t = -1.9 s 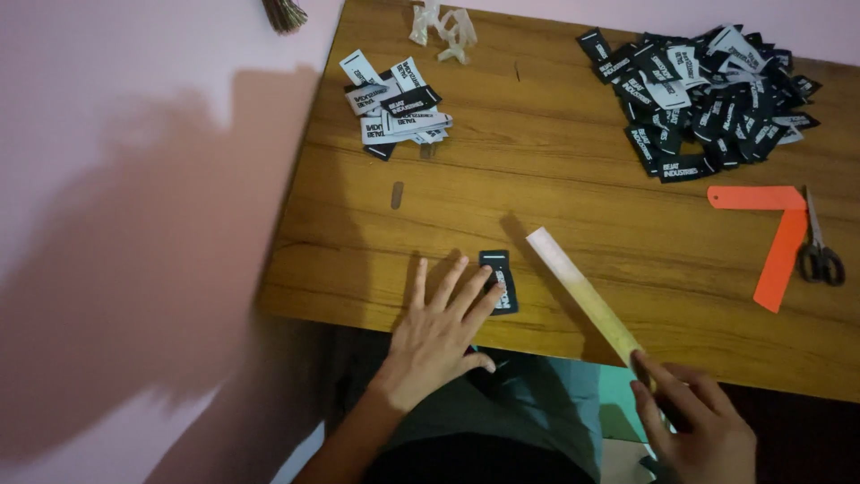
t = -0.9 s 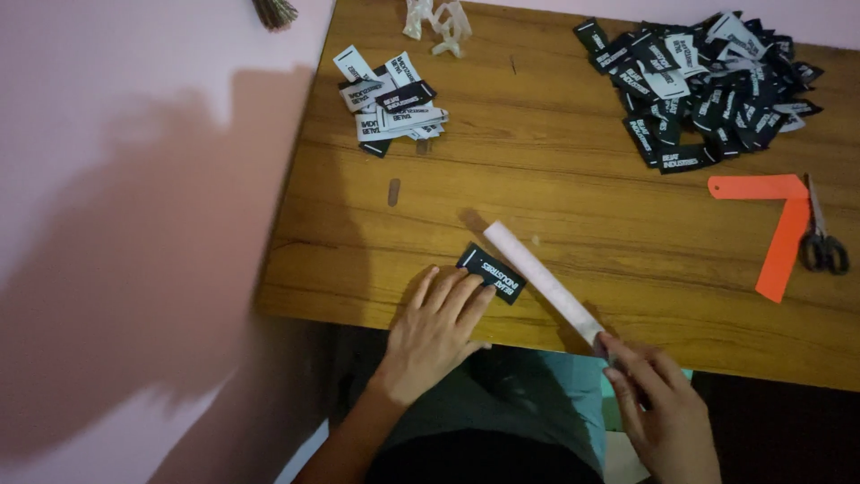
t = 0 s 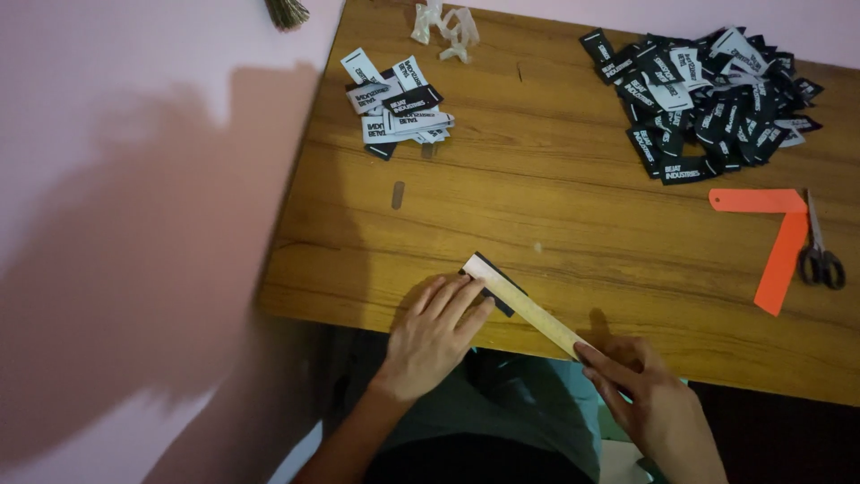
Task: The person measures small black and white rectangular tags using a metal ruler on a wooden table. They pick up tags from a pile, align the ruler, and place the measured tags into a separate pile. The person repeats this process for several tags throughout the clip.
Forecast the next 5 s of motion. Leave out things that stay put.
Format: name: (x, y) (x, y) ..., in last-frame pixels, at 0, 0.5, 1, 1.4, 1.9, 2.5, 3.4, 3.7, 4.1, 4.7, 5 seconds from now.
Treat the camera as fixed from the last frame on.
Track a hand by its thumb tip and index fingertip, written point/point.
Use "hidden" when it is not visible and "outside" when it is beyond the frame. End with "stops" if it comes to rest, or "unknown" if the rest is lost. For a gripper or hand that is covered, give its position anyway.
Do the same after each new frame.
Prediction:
left hand: (471, 316)/(489, 301) (474, 314)/(488, 300) (477, 314)/(490, 302) (478, 314)/(492, 301) (477, 314)/(493, 302) (474, 316)/(491, 301) (473, 320)/(491, 302) (470, 330)/(492, 301) (461, 344)/(503, 295) (467, 337)/(504, 296) (466, 335)/(504, 295)
right hand: (590, 380)/(579, 343) (587, 378)/(577, 348) (591, 376)/(581, 348) (591, 379)/(578, 348) (604, 390)/(579, 347) (611, 396)/(578, 347) stops

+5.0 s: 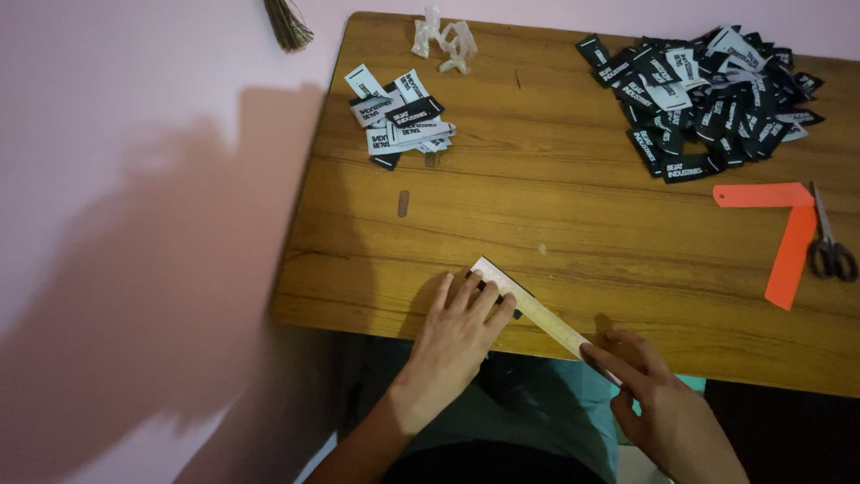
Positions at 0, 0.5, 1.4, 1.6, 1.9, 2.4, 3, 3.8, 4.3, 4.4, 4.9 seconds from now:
metal ruler: (567, 337) (567, 337) (569, 337) (568, 336) (568, 339) (568, 337) (570, 337) (599, 349) (691, 298) (649, 305) (574, 358)
right hand: (622, 399)/(586, 351) (625, 396)/(586, 351) (629, 399)/(587, 345) (630, 399)/(586, 346) (628, 398)/(587, 346) (625, 399)/(585, 347) (626, 395)/(588, 345) (658, 405)/(611, 362) (705, 387)/(702, 327) (672, 389)/(672, 332) (617, 419)/(585, 361)

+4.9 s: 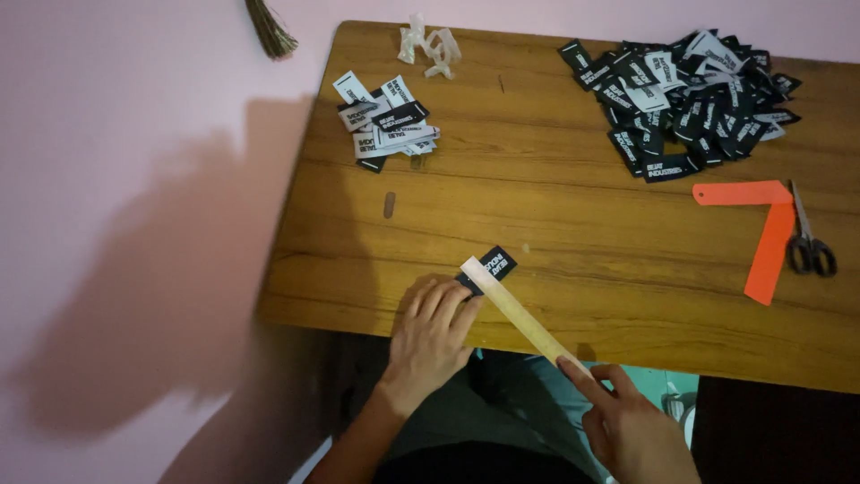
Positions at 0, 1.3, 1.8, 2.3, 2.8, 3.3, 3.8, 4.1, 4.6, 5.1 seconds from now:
metal ruler: (556, 354) (580, 335) (581, 335) (580, 335) (580, 337) (580, 335) (580, 333) (590, 299) (597, 299) (584, 292)
left hand: (459, 326)/(479, 297) (465, 331)/(478, 299) (465, 333)/(478, 300) (467, 333)/(479, 300) (465, 329)/(480, 300) (481, 343)/(486, 305) (480, 347)/(496, 300) (493, 369)/(495, 276) (502, 377)/(489, 279) (503, 374)/(496, 280)
right hand: (598, 413)/(566, 357) (633, 394)/(592, 341) (632, 394)/(592, 342) (632, 395)/(591, 343) (636, 399)/(591, 345) (636, 396)/(595, 344) (635, 391)/(595, 339) (641, 376)/(612, 315) (639, 372)/(618, 321) (623, 355)/(604, 310)

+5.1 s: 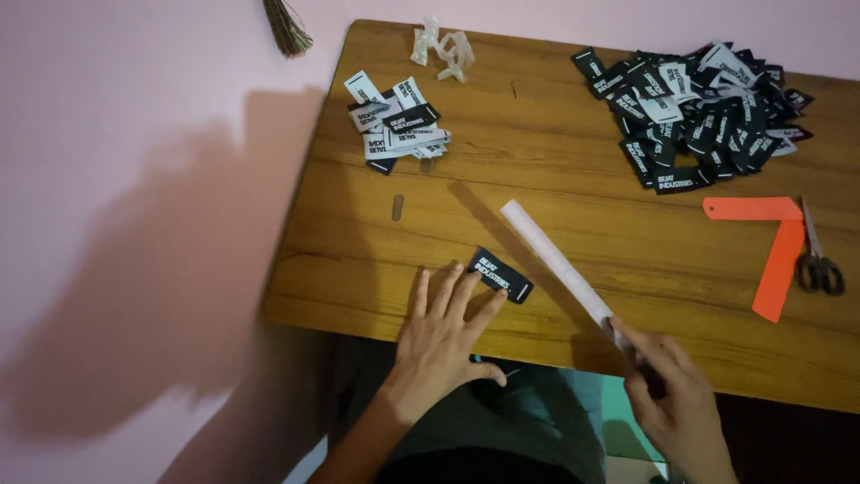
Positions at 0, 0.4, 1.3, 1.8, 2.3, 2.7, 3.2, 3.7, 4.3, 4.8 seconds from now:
metal ruler: (594, 305) (568, 335) (571, 336) (572, 336) (571, 336) (570, 330) (572, 238) (534, 154) (550, 147) (550, 147)
black tag with white lettering: (500, 276) (503, 281) (504, 282) (505, 283) (503, 284) (505, 279) (517, 304) (536, 299) (563, 175) (589, 167)
left hand: (509, 385)/(506, 290) (502, 379)/(509, 297) (493, 365)/(509, 299) (493, 364)/(509, 298) (488, 362)/(508, 299) (487, 331)/(506, 301) (524, 369)/(520, 328) (528, 330)/(528, 301) (551, 213)/(549, 164) (524, 210)/(524, 153)
right hand: (632, 371)/(614, 325) (617, 389)/(579, 343) (630, 395)/(587, 351) (631, 392)/(587, 346) (632, 393)/(588, 346) (630, 391)/(587, 343) (600, 291)/(587, 250) (559, 188)/(547, 168) (550, 175)/(547, 144) (592, 161)/(581, 150)

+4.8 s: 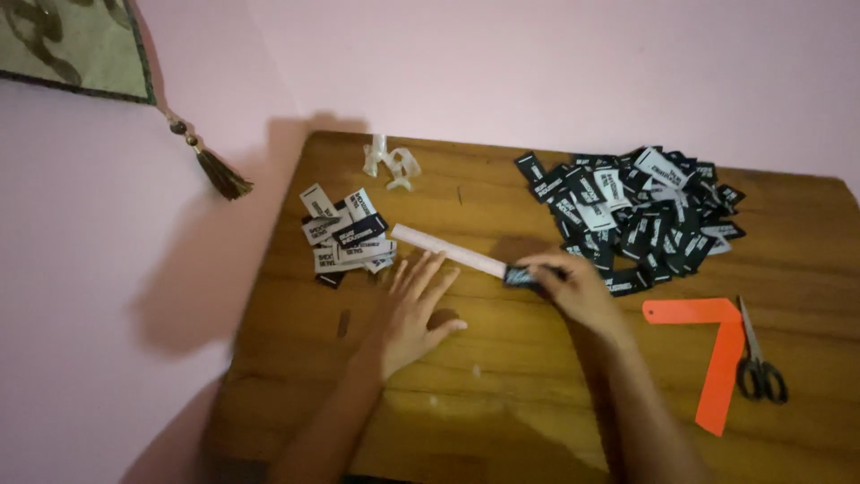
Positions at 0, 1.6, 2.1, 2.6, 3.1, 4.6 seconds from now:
metal ruler: (486, 265) (551, 344) (564, 358) (585, 414) (580, 403) (561, 420)
black tag with white lettering: (529, 277) (463, 325) (463, 325) (463, 325) (460, 320) (474, 350)
right hand: (530, 274)/(518, 264) (559, 392)/(566, 360) (566, 409)/(574, 383) outside/(611, 457) outside/(604, 451) (607, 464)/(589, 435)

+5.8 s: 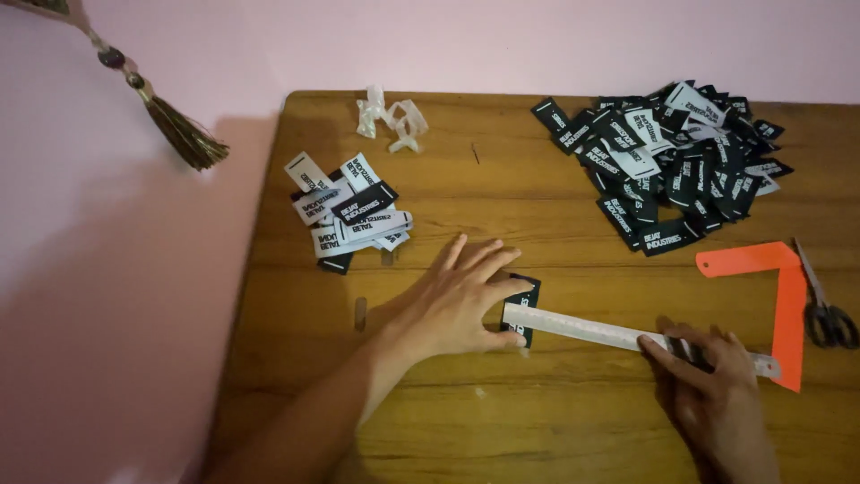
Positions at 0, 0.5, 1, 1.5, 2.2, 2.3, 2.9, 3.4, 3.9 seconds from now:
left hand: (523, 343)/(531, 285) (525, 342)/(528, 271) (513, 336)/(522, 271) (513, 340)/(525, 283) (509, 312)/(523, 283) (506, 311)/(523, 283) (515, 331)/(523, 284) (515, 344)/(527, 279) (515, 344)/(524, 278)
right hand: (659, 351)/(641, 344) (666, 350)/(645, 339) (660, 352)/(642, 340) (661, 356)/(642, 338) (663, 353)/(641, 338) (660, 353)/(642, 338) (662, 353)/(642, 337) (664, 352)/(654, 325) (666, 352)/(647, 336)

